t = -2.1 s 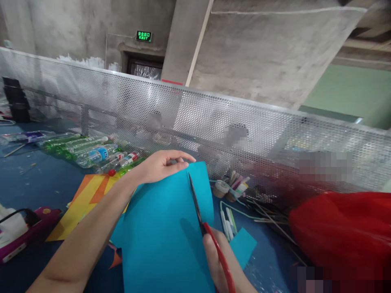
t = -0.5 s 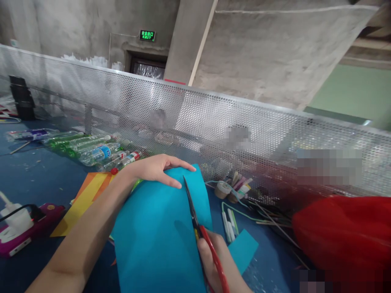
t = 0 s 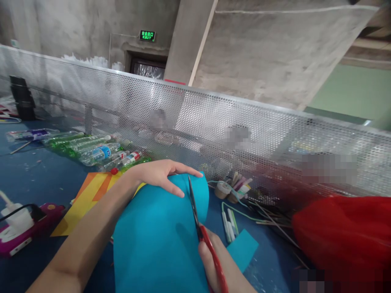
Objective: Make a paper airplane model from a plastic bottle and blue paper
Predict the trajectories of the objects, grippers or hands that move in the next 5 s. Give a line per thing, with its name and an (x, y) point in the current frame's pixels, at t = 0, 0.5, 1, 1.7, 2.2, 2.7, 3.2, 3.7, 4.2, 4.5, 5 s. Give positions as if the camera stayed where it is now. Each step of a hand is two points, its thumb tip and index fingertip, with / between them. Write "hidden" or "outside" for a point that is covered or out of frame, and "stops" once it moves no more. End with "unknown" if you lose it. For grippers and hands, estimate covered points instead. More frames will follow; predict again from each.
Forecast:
large blue paper sheet: (159, 236) (162, 237) (162, 237) (163, 238) (161, 238) (157, 238) (129, 250) (159, 249) (165, 242) (187, 247) (213, 253)
clear plastic bottle: hidden hidden hidden hidden hidden hidden (197, 190) (197, 190) (197, 190) (197, 190) (191, 185)
narrow blue paper strip: hidden hidden hidden hidden hidden hidden (181, 227) (212, 237) (249, 281) stops
left hand: (184, 198)/(206, 176) (187, 206)/(209, 180) (187, 208)/(210, 180) (186, 207)/(211, 180) (186, 205)/(208, 178) (182, 202)/(204, 177) (174, 202)/(194, 190) (184, 191)/(198, 176) (191, 194)/(202, 178) (182, 177)/(186, 168) (172, 183)/(183, 173)
right hand: (196, 242)/(188, 222) (203, 242)/(195, 220) (205, 241)/(195, 222) (208, 238)/(194, 233) (202, 238)/(194, 250) (203, 235)/(198, 253) (200, 225)/(208, 239) (211, 205)/(196, 199) (206, 213)/(203, 202) (201, 218)/(200, 221) (219, 224)/(213, 217)

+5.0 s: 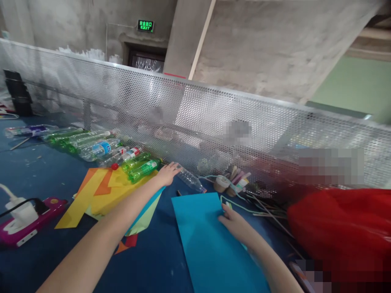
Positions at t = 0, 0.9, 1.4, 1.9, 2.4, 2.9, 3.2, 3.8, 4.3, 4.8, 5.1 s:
large blue paper sheet: (211, 243) (194, 228) (204, 227) (211, 229) (208, 212) (215, 184) (205, 187) (209, 190) (220, 200) (222, 200) (218, 198)
clear plastic bottle: (191, 179) (201, 180) (197, 184) (198, 187) (204, 182) (226, 189) (223, 193) (223, 196) (226, 198) (229, 198) (224, 195)
left hand: (172, 178)/(182, 168) (185, 171)/(188, 185) (187, 182)/(196, 179) (192, 199)/(198, 180) (197, 199)/(200, 175) (203, 221)/(205, 180) (201, 225)/(205, 185) (191, 181)/(188, 176) (202, 211)/(210, 198) (206, 227)/(215, 202) (205, 237)/(211, 201)
right hand: (217, 216)/(211, 210) (207, 201)/(205, 203) (217, 196)/(216, 199) (221, 197)/(221, 197) (217, 197)/(214, 196) (220, 206)/(221, 184) (213, 210)/(213, 190) (225, 199)/(218, 186) (219, 197)/(219, 187) (218, 201)/(224, 189) (219, 202)/(221, 186)

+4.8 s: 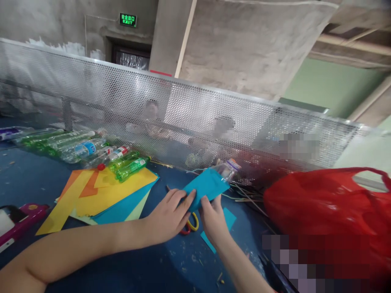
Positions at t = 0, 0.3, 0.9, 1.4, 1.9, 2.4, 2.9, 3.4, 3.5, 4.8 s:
large blue paper sheet: (205, 189) (201, 187) (184, 201) (183, 203) (182, 207) stops
clear plastic bottle: (209, 186) (205, 184) (187, 196) (186, 199) (185, 201) stops
left hand: (190, 214)/(197, 191) (191, 224)/(194, 191) (187, 221)/(186, 187) (188, 222)/(187, 193) (184, 215)/(190, 201) (188, 213)/(192, 201) (190, 219)/(193, 199) (192, 219)/(192, 200) (192, 217)/(192, 200) (191, 209)/(191, 200)
right hand: (201, 190)/(207, 179) (201, 190)/(203, 177) (183, 198)/(186, 182) (204, 185)/(198, 174) (194, 192)/(199, 172) (193, 193)/(199, 173) stops

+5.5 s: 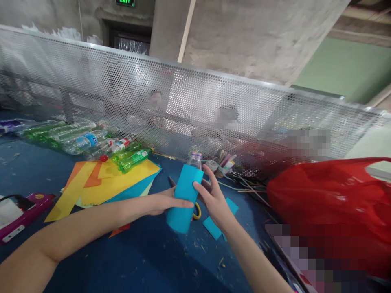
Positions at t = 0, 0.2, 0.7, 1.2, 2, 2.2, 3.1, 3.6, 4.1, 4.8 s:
large blue paper sheet: (185, 198) (184, 198) (184, 197) (184, 197) (185, 199) (185, 198) (183, 192) (187, 192) (189, 190) (201, 183)
clear plastic bottle: (186, 193) (186, 193) (186, 193) (186, 193) (187, 194) (187, 194) (186, 189) (189, 189) (192, 186) (204, 181)
left hand: (194, 206)/(196, 191) (194, 206)/(196, 191) (195, 208)/(191, 184) (196, 205)/(191, 184) (198, 209)/(191, 186) (196, 209)/(190, 186) (188, 203)/(183, 171) (193, 213)/(185, 166) (196, 219)/(188, 167) (193, 220)/(195, 171)
right hand: (196, 180)/(203, 164) (196, 180)/(203, 164) (194, 182)/(201, 166) (194, 181)/(203, 165) (194, 180)/(202, 168) (197, 180)/(203, 169) (197, 183)/(201, 165) (195, 183)/(203, 167) (195, 184)/(204, 167) (215, 173)/(209, 169)

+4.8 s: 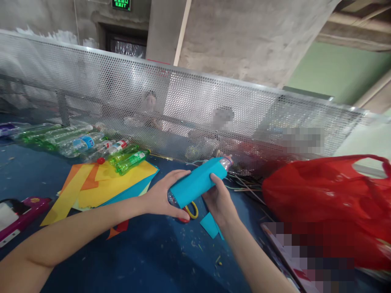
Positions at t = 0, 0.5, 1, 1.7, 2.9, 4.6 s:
large blue paper sheet: (197, 182) (194, 184) (195, 187) (198, 188) (175, 175) (176, 179)
red and yellow scissors: (188, 209) (188, 209) (188, 209) (188, 209) (181, 204) (181, 195)
clear plastic bottle: (200, 181) (198, 182) (198, 185) (201, 185) (177, 172) (178, 176)
dark blue hot glue gun: hidden hidden hidden (281, 272) (281, 272) (281, 289)
left hand: (189, 219)/(191, 171) (183, 187)/(189, 175) (183, 197)/(191, 179) (190, 218)/(195, 188) (172, 189)/(170, 169) (172, 194)/(173, 174)
right hand: (210, 172)/(205, 169) (207, 174)/(205, 173) (204, 176)/(204, 174) (207, 177)/(207, 173) (185, 209)/(181, 194) (274, 275)/(266, 269)

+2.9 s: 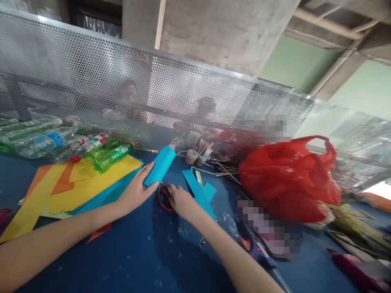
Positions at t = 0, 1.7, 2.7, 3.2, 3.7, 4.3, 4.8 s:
large blue paper sheet: (159, 168) (160, 171) (162, 172) (163, 174) (163, 174) (161, 177) (162, 178)
red and yellow scissors: (166, 195) (162, 189) stops
clear plastic bottle: (161, 164) (162, 168) (164, 171) (165, 172) (165, 173) (164, 175) (164, 176)
dark blue hot glue gun: (254, 244) (253, 256) (177, 188) (170, 190) (170, 191) (185, 177) (194, 173)
left hand: (157, 181)/(154, 162) (157, 186)/(157, 167) (157, 189)/(157, 170) (157, 193)/(159, 172) (157, 194)/(159, 171) (156, 192)/(160, 172) (156, 193)/(161, 173)
right hand: (172, 199)/(167, 186) (247, 246)/(241, 241) (169, 191)/(174, 200) (164, 198)/(166, 203) (163, 199)/(165, 203) (179, 183)/(187, 193) (186, 178)/(193, 188)

